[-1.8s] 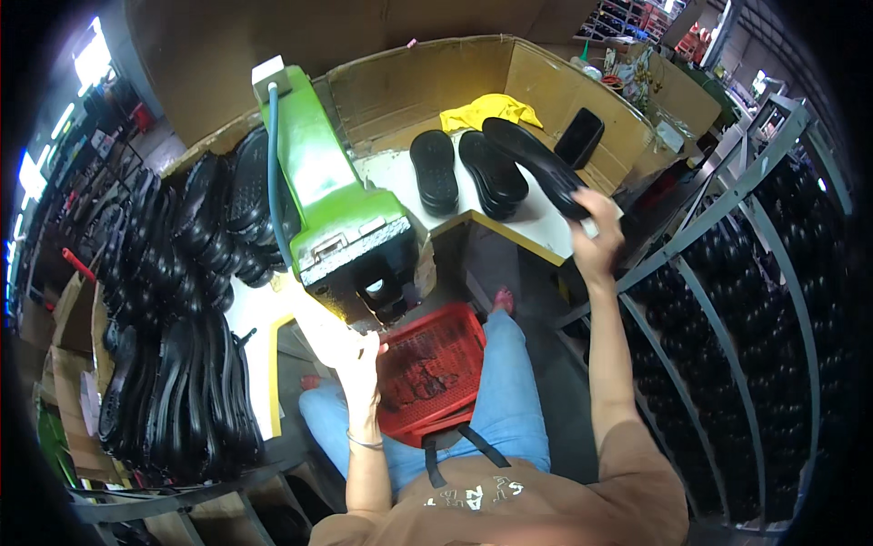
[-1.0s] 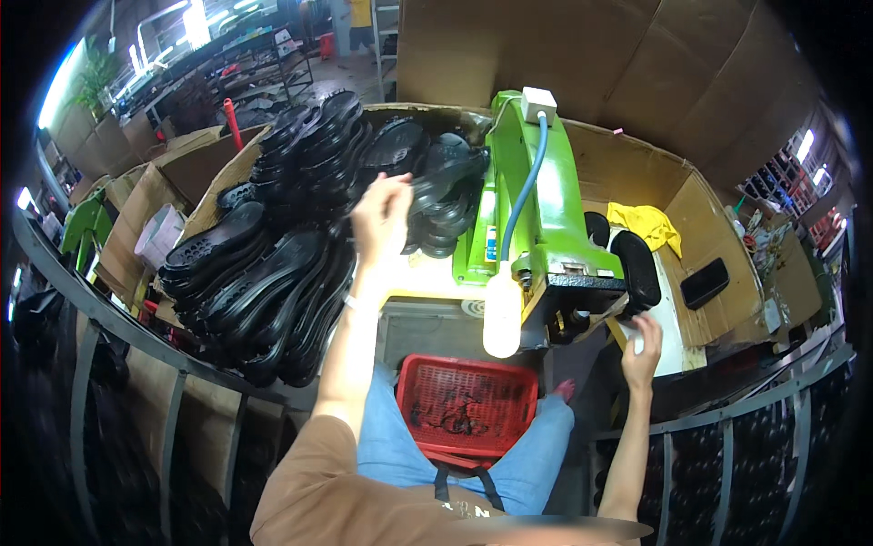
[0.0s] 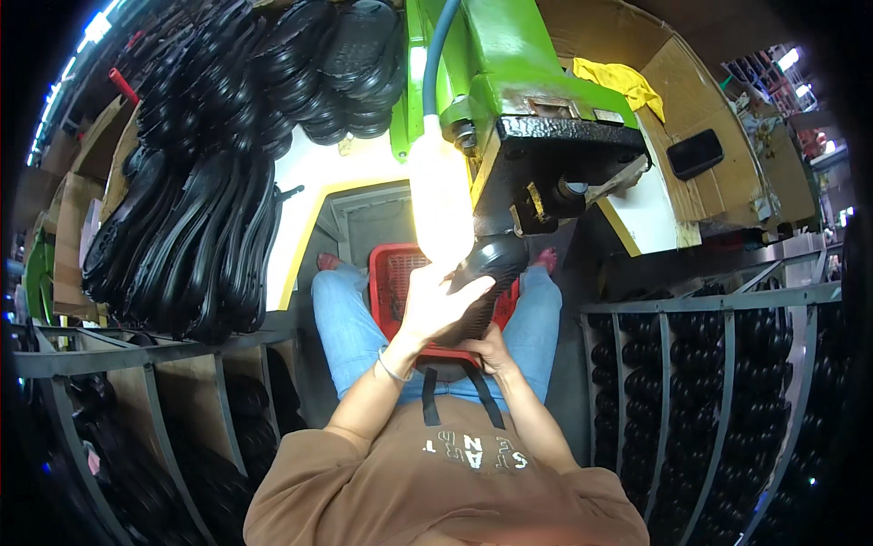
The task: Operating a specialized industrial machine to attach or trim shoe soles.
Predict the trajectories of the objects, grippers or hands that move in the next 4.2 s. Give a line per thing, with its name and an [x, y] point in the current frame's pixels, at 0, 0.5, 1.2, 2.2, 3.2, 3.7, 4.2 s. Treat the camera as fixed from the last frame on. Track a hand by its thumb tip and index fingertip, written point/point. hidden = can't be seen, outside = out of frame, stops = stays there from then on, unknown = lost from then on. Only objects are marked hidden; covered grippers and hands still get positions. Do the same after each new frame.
black rubber shoe sole: [483, 280] [542, 268] [532, 258] [430, 272] [442, 268] [490, 265] [508, 265]
left hand: [487, 283]/[476, 273] [498, 286]/[483, 258] [478, 282]/[462, 259] [375, 302]/[364, 279] [427, 293]/[413, 270] [482, 276]/[472, 252] [453, 275]/[450, 255]
right hand: [460, 347]/[457, 319] [592, 281]/[602, 253] [580, 262]/[593, 245] [477, 268]/[504, 233] [472, 267]/[494, 236] [455, 311]/[457, 286] [550, 277]/[561, 258]

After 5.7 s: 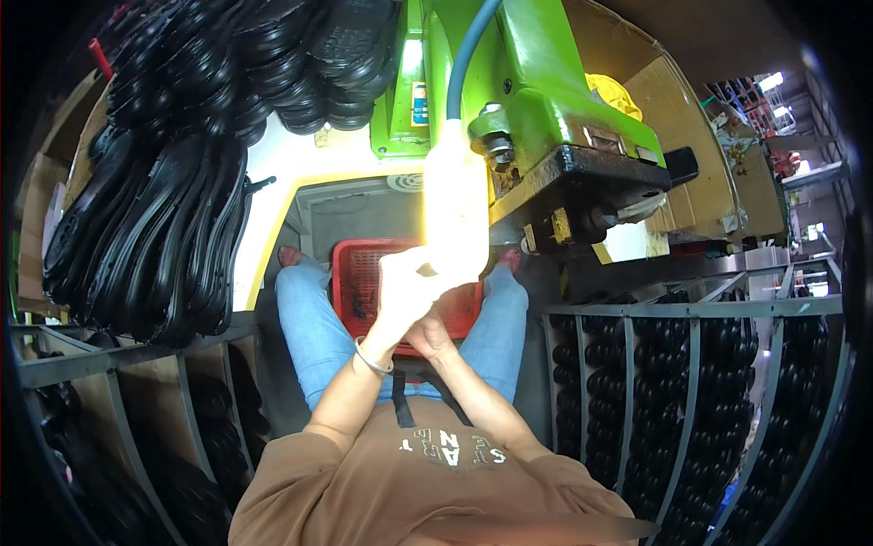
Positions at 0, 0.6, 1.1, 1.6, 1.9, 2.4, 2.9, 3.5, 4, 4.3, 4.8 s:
black rubber shoe sole: [443, 289] [470, 283] [505, 266] [475, 261] [416, 264] [425, 272] [464, 259] [443, 265] [424, 270] [462, 264] [443, 284]
left hand: [466, 280]/[441, 249] [466, 282]/[440, 247] [435, 276]/[423, 256] [401, 278]/[387, 255] [355, 285]/[343, 266] [402, 290]/[386, 274] [418, 278]/[404, 258] [424, 283]/[407, 258] [409, 287]/[395, 272] [447, 286]/[429, 262] [418, 287]/[417, 271]
right hand: [416, 305]/[404, 282] [468, 305]/[474, 277] [545, 275]/[571, 249] [513, 272]/[549, 231] [467, 273]/[503, 243] [451, 273]/[484, 250] [490, 273]/[509, 241] [482, 274]/[498, 249] [461, 276]/[479, 253] [459, 278]/[489, 249] [458, 306]/[489, 271]

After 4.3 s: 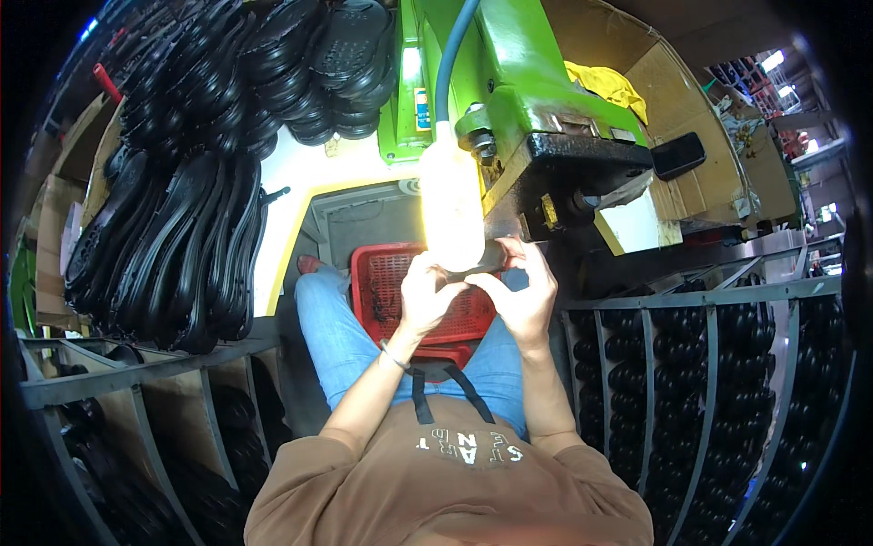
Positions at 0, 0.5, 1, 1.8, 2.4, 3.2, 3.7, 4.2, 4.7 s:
black rubber shoe sole: [475, 262] [457, 282] [455, 281] [420, 241] [425, 260] [478, 259] [493, 260] [457, 266] [503, 270]
left hand: [462, 285]/[444, 262] [434, 287]/[432, 270] [421, 291]/[436, 276] [451, 269]/[452, 251] [434, 271]/[425, 257] [465, 274]/[450, 255] [460, 282]/[453, 264] [408, 289]/[385, 269] [452, 314]/[460, 298]
right hand: [472, 275]/[499, 245] [472, 302]/[501, 266] [470, 314]/[491, 269] [500, 274]/[516, 236] [481, 261]/[491, 233] [446, 277]/[447, 254] [520, 261]/[528, 250] [506, 262]/[534, 234] [515, 285]/[530, 245]

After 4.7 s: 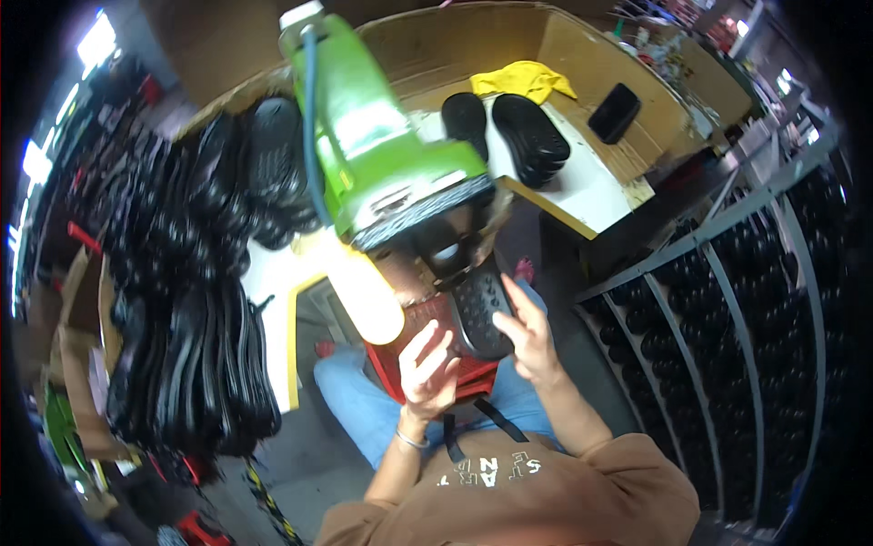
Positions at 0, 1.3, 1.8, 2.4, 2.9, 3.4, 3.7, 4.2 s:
black rubber shoe sole: [482, 306] [492, 118] hidden hidden hidden hidden hidden hidden
black rubber shoe sole: [274, 150] [286, 131] [339, 388] [468, 317] [477, 318] [475, 299] [432, 321] [405, 336]
left hand: [448, 361]/[446, 347] [280, 186]/[283, 172] [311, 371]/[320, 374] [484, 318]/[459, 300] [465, 330]/[446, 310] [435, 340]/[413, 316] [389, 361]/[368, 339] [374, 372]/[355, 356]
right hand: [495, 315]/[500, 273] [518, 157]/[515, 139] [454, 361]/[445, 299] [441, 388]/[432, 354] [510, 343]/[507, 310] [538, 275]/[547, 245] [496, 299]/[507, 266] [454, 321]/[462, 277]

